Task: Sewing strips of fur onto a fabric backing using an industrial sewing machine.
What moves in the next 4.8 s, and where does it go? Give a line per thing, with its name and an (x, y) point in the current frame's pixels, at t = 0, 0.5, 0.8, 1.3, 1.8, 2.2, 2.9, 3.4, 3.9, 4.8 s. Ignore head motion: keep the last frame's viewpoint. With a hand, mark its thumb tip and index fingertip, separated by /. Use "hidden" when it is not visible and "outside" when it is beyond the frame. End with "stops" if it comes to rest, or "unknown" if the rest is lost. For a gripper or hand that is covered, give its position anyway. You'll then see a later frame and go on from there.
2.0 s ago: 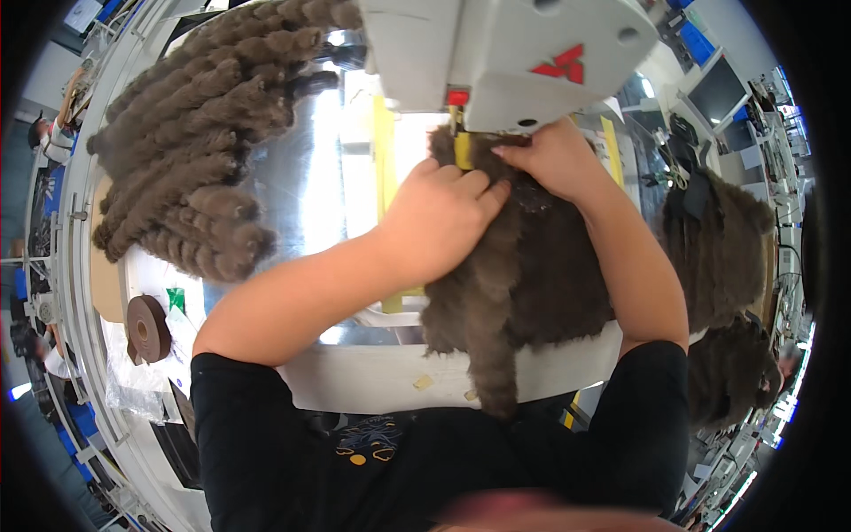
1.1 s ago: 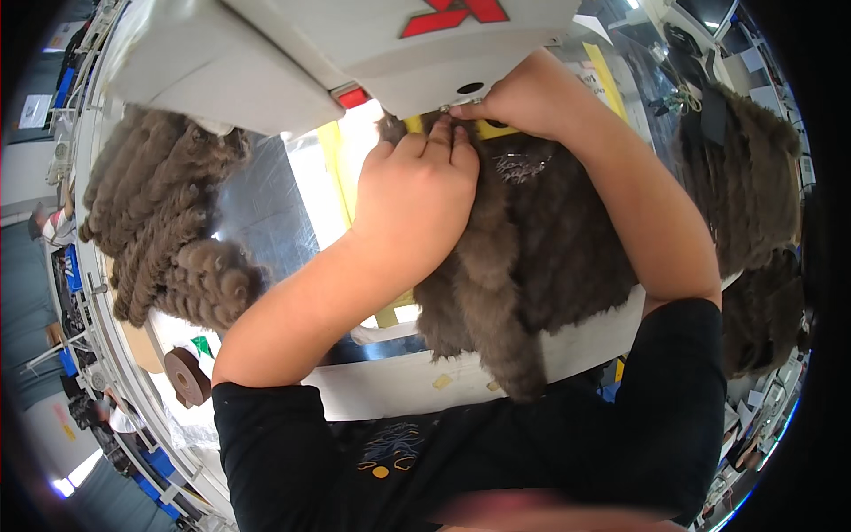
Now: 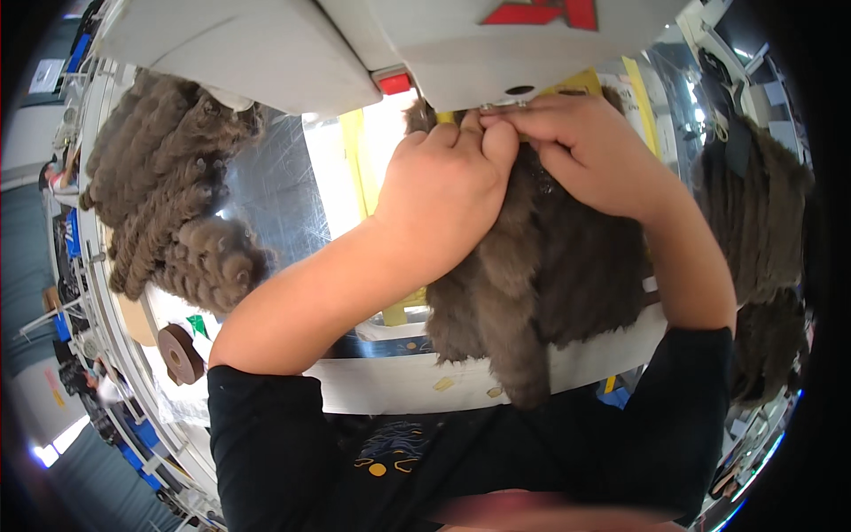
brown fur strip: (508, 279) (505, 268) (507, 266) (505, 271) (506, 269) (504, 265) (520, 273) (524, 297) (530, 275) (505, 261)
left hand: (475, 156)/(480, 132) (461, 165)/(470, 140) (460, 167)/(468, 142) (458, 170)/(470, 139) (460, 164)/(470, 136) (463, 167)/(475, 138) (478, 184)/(490, 141) (503, 232)/(519, 172) (496, 205)/(511, 148) (470, 177)/(483, 127)
right hand: (545, 138)/(500, 120) (526, 149)/(508, 135) (528, 149)/(518, 141) (529, 149)/(517, 142) (530, 146)/(522, 142) (535, 140)/(527, 138) (547, 131)/(514, 120) (550, 127)/(519, 115) (547, 111)/(521, 105) (509, 86)/(488, 67)

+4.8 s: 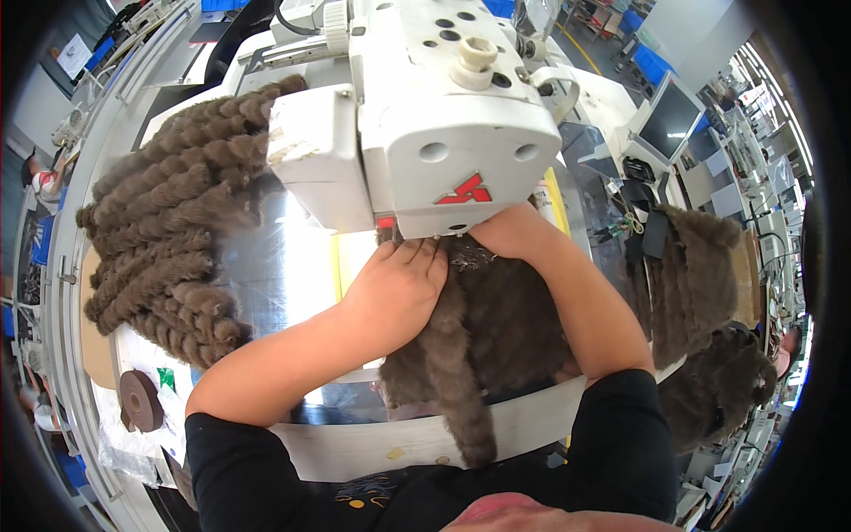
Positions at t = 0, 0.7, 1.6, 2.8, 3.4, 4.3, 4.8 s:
brown fur strip: (449, 348) (429, 352) (421, 349) (422, 359) (423, 365) (389, 418) (303, 409)
left hand: (424, 285)/(436, 247) (391, 293)/(411, 249) (368, 292)/(400, 240) (382, 315)/(420, 265) (382, 316)/(418, 266) (384, 437)/(398, 420) (311, 435)/(284, 425)
right hand: (458, 216)/(444, 201) (466, 264)/(441, 246) (461, 263)/(456, 264) (470, 285)/(466, 285) (467, 284)/(461, 287) (452, 275)/(431, 265) (411, 340)/(392, 323)

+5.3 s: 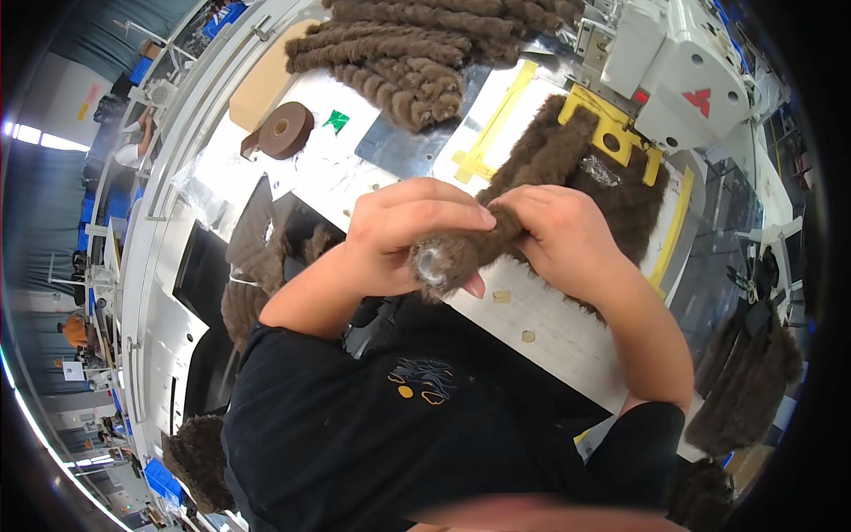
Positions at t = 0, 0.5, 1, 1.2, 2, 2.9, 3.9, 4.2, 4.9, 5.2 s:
brown fur strip: (519, 199) (532, 213) (538, 251) (543, 252) (541, 224) (576, 226) (606, 251) (581, 226) (573, 233) (569, 229)
left hand: (487, 281)/(490, 219) (505, 339)/(516, 298) (500, 352)/(482, 360) (506, 374)/(487, 377) (531, 344)/(538, 322) (573, 315)/(577, 300) (635, 238)/(645, 228) (623, 197)/(664, 202) (607, 196)/(630, 186) (611, 180)/(635, 170)
right hand: (518, 232)/(500, 208) (529, 280)/(505, 243) (555, 310)/(554, 295) (513, 353)/(504, 372) (552, 362)/(563, 367) (575, 328)/(612, 302) (667, 239)/(671, 247) (668, 187)/(663, 189) (640, 167)/(646, 154) (641, 165)/(648, 152)

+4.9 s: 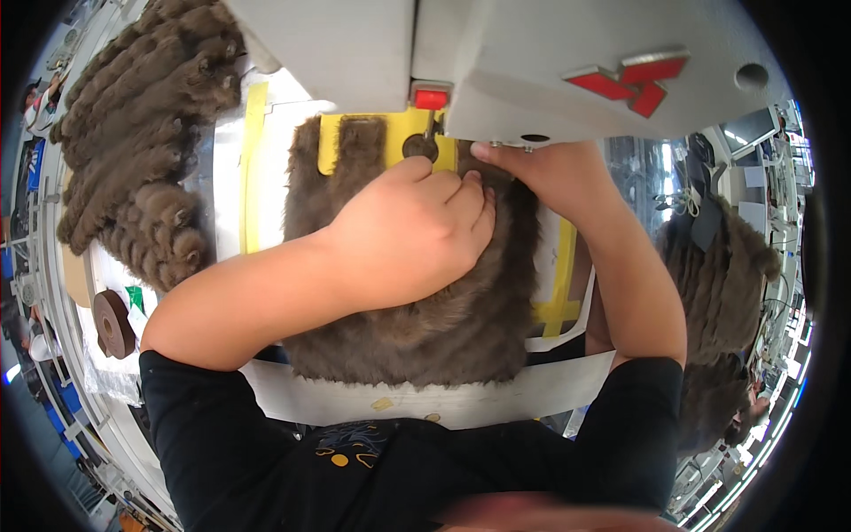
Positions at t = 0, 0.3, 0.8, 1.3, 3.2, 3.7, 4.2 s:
brown fur strip: (419, 317) (411, 317) (414, 314) (427, 312) (424, 296) (411, 304) (429, 293)
left hand: (448, 231)/(479, 194) (445, 206)/(479, 167) (444, 194)/(465, 169) (451, 196)/(464, 181) (453, 194)/(457, 185) (443, 192)/(455, 176) (447, 191)/(461, 172)
right hand: (485, 150)/(489, 120) (485, 142)/(491, 112) (499, 144)/(502, 121) (499, 145)/(499, 109) (519, 194)/(502, 178) (521, 189)/(504, 177) (521, 186)/(508, 180)

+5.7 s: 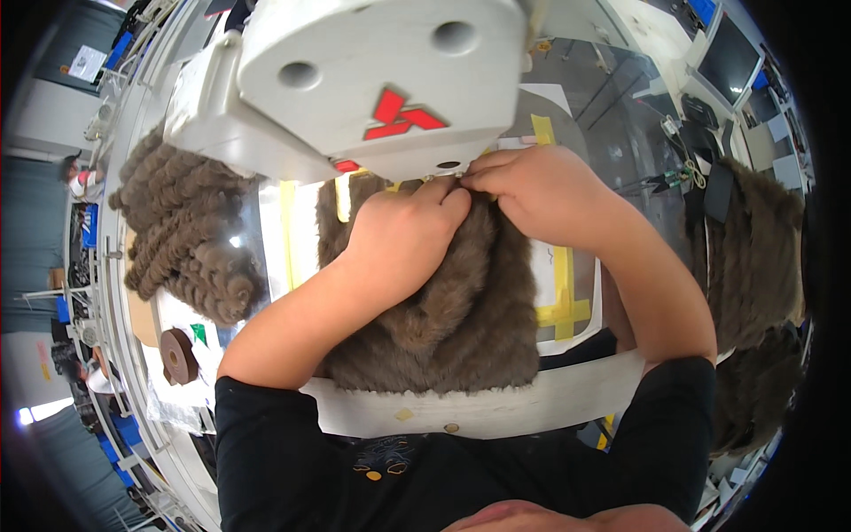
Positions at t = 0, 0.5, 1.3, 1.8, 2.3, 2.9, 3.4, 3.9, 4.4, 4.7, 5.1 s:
brown fur strip: (425, 319) (443, 329) (464, 319) (462, 311) (447, 304) (427, 300) (427, 313) (430, 329) (434, 329) (438, 326) (448, 305)
left hand: (437, 218)/(451, 202) (445, 254)/(467, 216) (448, 240)/(461, 203) (436, 234)/(450, 190) (419, 226)/(435, 188) (412, 219)/(426, 193) (413, 227)/(426, 200) (415, 250)/(434, 221) (422, 253)/(442, 218) (416, 254)/(439, 217) (422, 328)/(398, 320)
right hand: (501, 189)/(473, 186) (513, 183)/(482, 179) (514, 163)/(505, 158) (513, 143)/(507, 134) (517, 166)/(496, 156) (494, 197)/(466, 188) (499, 202)/(468, 194) (502, 219)/(472, 218) (503, 218)/(484, 219) (503, 220)/(482, 220) (509, 218)/(490, 216)

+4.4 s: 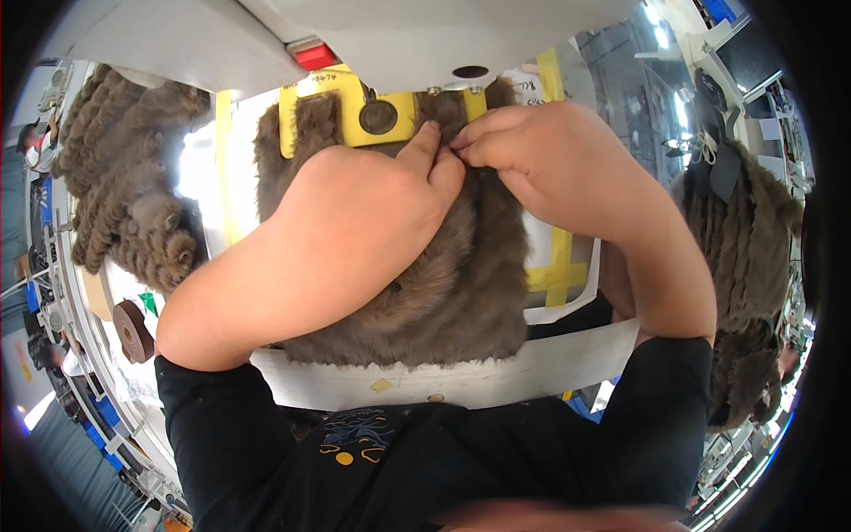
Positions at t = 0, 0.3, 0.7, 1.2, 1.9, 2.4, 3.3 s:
brown fur strip: (415, 293) (419, 288) (430, 262) (516, 251) (487, 407) (434, 431) hidden
brown fur panel with backing: (406, 255) (406, 255) (406, 255) (486, 241) (480, 353) (446, 385) (479, 417)
left hand: (399, 196)/(427, 152) (392, 197)/(423, 151) (400, 293)/(369, 283) (477, 264)/(481, 256) (435, 414)/(431, 362) (388, 347)/(386, 314) (367, 440)/(352, 439)
right hand: (504, 158)/(479, 156) (505, 160)/(476, 158) (509, 158)/(483, 154) (591, 186)/(574, 158) (557, 293)/(547, 257) (583, 352)/(571, 294) (555, 446)/(558, 447)

